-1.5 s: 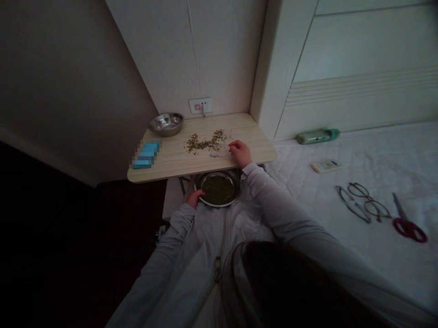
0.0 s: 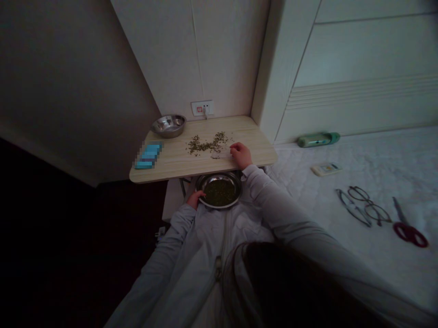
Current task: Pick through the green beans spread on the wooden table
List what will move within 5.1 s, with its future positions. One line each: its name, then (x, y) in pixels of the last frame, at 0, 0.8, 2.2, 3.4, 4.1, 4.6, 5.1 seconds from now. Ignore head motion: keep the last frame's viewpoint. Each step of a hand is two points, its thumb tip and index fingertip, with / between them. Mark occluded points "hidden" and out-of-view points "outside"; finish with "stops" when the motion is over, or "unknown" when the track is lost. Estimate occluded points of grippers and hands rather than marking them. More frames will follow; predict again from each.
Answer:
right hand: (232, 150)/(230, 149) (232, 150)/(229, 150) (230, 150)/(229, 151) (227, 154)/(224, 153) stops

